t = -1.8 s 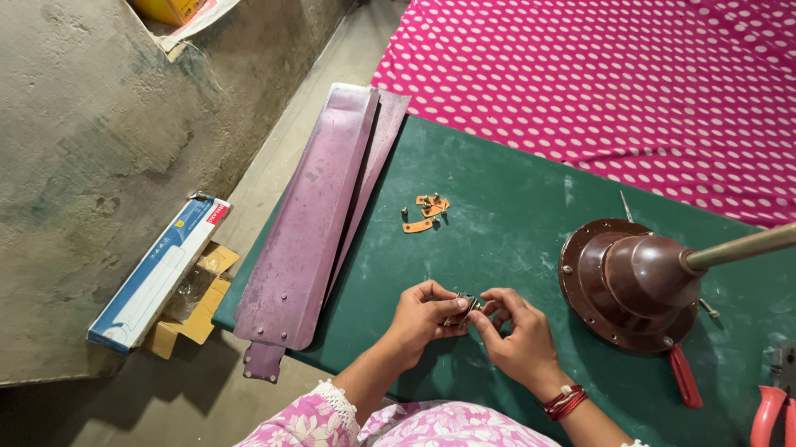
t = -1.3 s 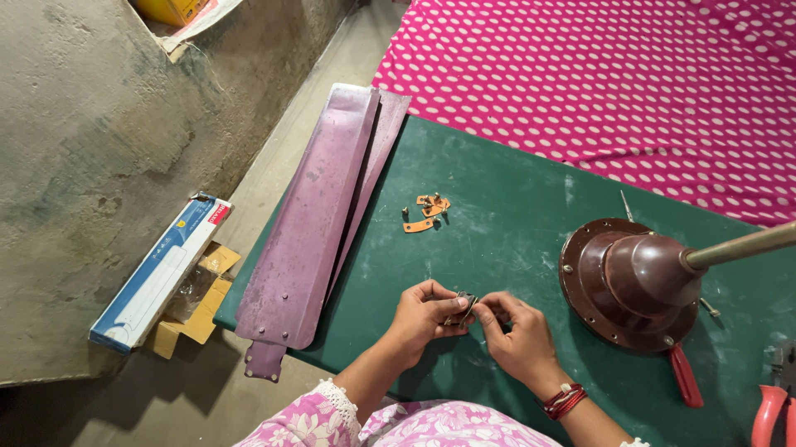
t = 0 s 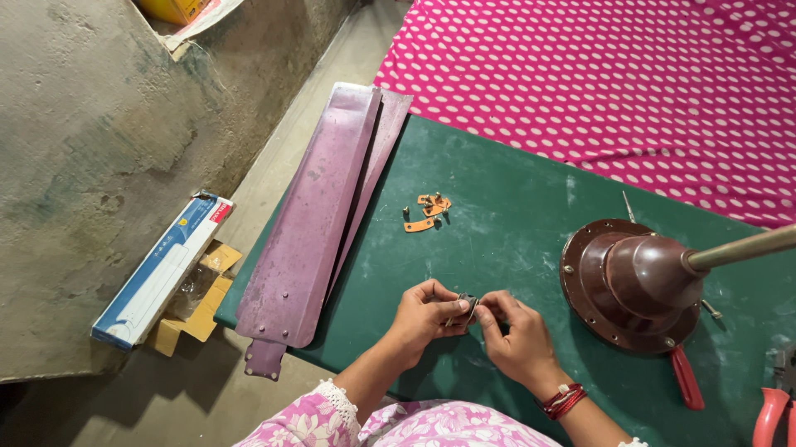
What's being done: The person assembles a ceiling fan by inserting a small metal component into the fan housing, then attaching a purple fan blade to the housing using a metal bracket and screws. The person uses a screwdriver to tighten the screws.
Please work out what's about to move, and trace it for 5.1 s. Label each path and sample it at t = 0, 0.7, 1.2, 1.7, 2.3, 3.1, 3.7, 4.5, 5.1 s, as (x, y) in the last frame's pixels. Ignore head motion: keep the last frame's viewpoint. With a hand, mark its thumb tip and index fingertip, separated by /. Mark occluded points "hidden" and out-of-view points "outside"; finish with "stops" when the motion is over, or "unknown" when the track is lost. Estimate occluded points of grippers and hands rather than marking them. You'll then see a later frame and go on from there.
left hand: (464, 301)/(453, 302) (463, 301)/(454, 301) (464, 301)/(455, 302) (464, 306)/(469, 293) (463, 306)/(468, 294) (462, 304)/(473, 301) (463, 304)/(470, 299) (466, 315)/(473, 301) (466, 318)/(475, 307)

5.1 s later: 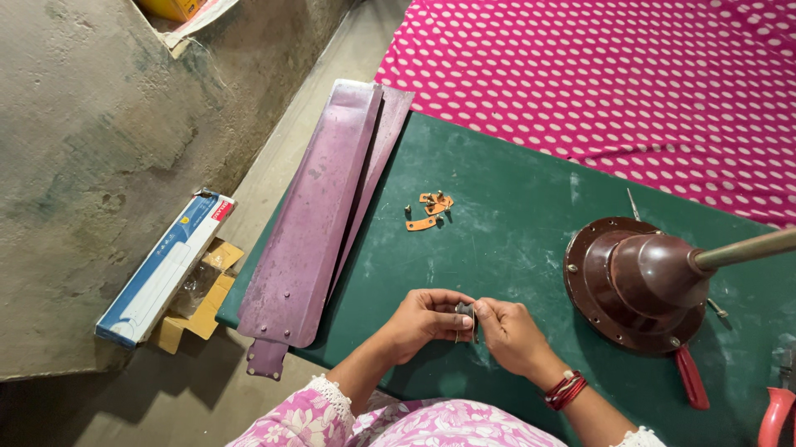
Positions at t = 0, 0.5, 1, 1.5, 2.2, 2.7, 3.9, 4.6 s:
small metal shackle clamp with black rubber bush and bolt: (466, 314) (466, 315) (468, 314) (472, 314) (473, 308) (470, 305) (479, 287) (494, 271)
left hand: (468, 318)/(476, 306) (467, 315)/(477, 306) (467, 314)/(475, 302) (467, 316)/(475, 304) (462, 303)/(465, 300) (460, 302)/(463, 300) (482, 294)/(473, 284) (496, 276)/(491, 266)
right hand: (477, 304)/(476, 319) (479, 313)/(480, 307) (479, 304)/(484, 319) (486, 302)/(486, 319) (487, 314)/(489, 309) (484, 299)/(484, 317) (495, 296)/(494, 292) (509, 270)/(512, 271)

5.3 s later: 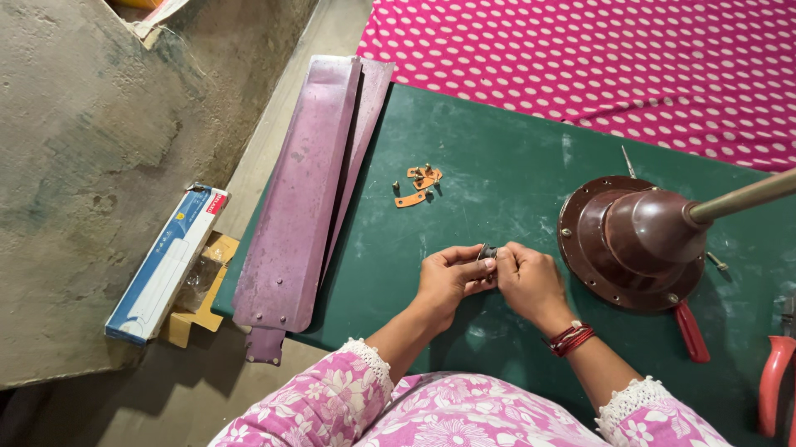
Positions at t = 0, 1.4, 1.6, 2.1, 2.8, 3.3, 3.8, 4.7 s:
small metal shackle clamp with black rubber bush and bolt: (488, 256) (489, 255) (489, 257) (492, 258) (494, 261) (493, 260) (495, 258) (522, 266)
left hand: (488, 262)/(487, 251) (487, 256)/(489, 249) (488, 259)/(491, 253) (491, 266)/(490, 252) (481, 263)/(482, 242) (482, 266)/(485, 248) (471, 260)/(476, 249) (507, 288)/(504, 262)
right hand: (502, 248)/(503, 263) (499, 260)/(505, 254) (502, 260)/(508, 261) (508, 258)/(505, 270) (501, 274)/(491, 263) (502, 270)/(494, 261) (506, 268)/(497, 259) (519, 275)/(528, 254)

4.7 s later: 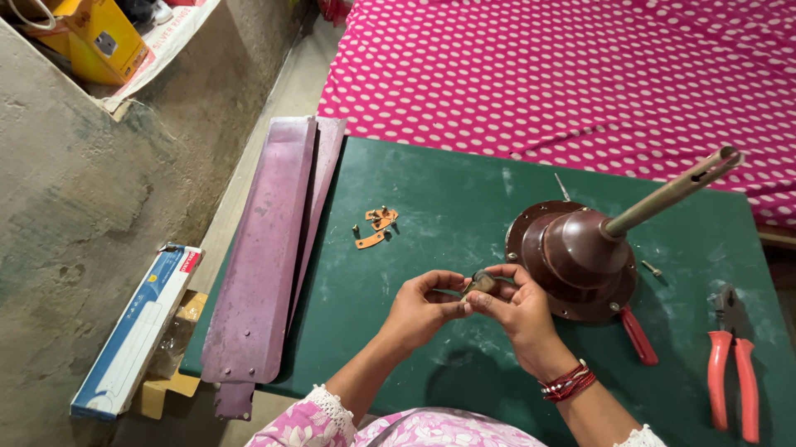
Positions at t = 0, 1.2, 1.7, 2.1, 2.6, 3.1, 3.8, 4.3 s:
small metal shackle clamp with black rubber bush and bolt: (480, 286) (727, 156) (715, 150) (709, 160) (696, 164) (683, 152) (699, 89) (655, 50)
brown ceiling fan motor housing with downrod: (577, 253) (577, 253) (577, 253) (577, 253) (577, 253) (569, 255) (591, 244) (575, 215)
left hand: (468, 308)/(464, 283) (670, 195)/(646, 158) (674, 190)/(667, 157) (687, 191)/(678, 165) (689, 203)/(666, 162) (710, 170)/(694, 165) (762, 86)/(693, 140) (718, 33)/(661, 98)
right hand: (476, 294)/(484, 274) (721, 172)/(731, 130) (727, 172)/(737, 124) (713, 183)/(720, 138) (697, 188)/(690, 142) (709, 175)/(697, 128) (626, 208)/(603, 208) (628, 299)/(614, 315)

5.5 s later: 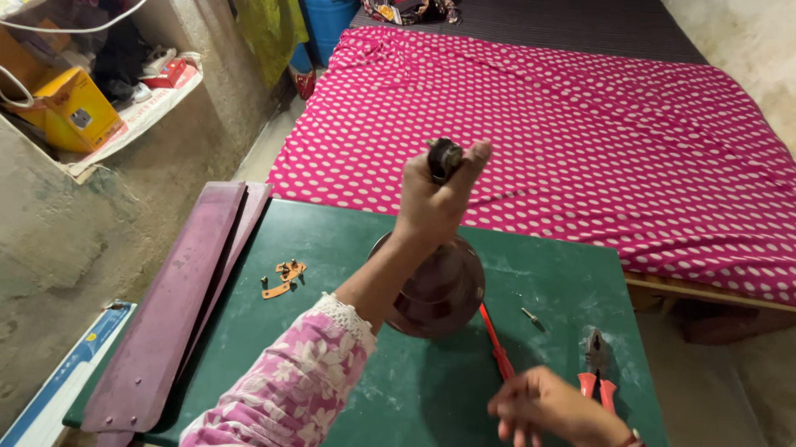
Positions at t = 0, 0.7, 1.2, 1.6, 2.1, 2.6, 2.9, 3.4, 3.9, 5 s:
small metal shackle clamp with black rubber bush and bolt: (444, 159) (475, 180) (458, 175) (471, 178) (465, 195) (461, 209) (460, 210) (458, 214) (455, 226) (487, 207)
brown ceiling fan motor housing with downrod: (432, 276) (450, 302) (431, 301) (451, 299) (444, 308) (443, 315) (441, 314) (437, 311) (435, 314) (435, 320)
left hand: (489, 149)/(466, 194) (516, 178)/(485, 217) (499, 171)/(469, 211) (513, 174)/(479, 210) (509, 195)/(470, 227) (500, 208)/(467, 241) (499, 211)/(463, 242) (498, 225)/(461, 240) (483, 265)/(467, 223) (467, 256)/(461, 221)
right hand: (499, 412)/(491, 417) (489, 256)/(484, 254) (521, 347)/(535, 370) (518, 284)/(524, 307) (515, 290)/(512, 299) (490, 322)/(488, 304) (488, 323)/(486, 303) (492, 317)/(497, 296) (510, 281)/(511, 267) (462, 227)/(460, 190)

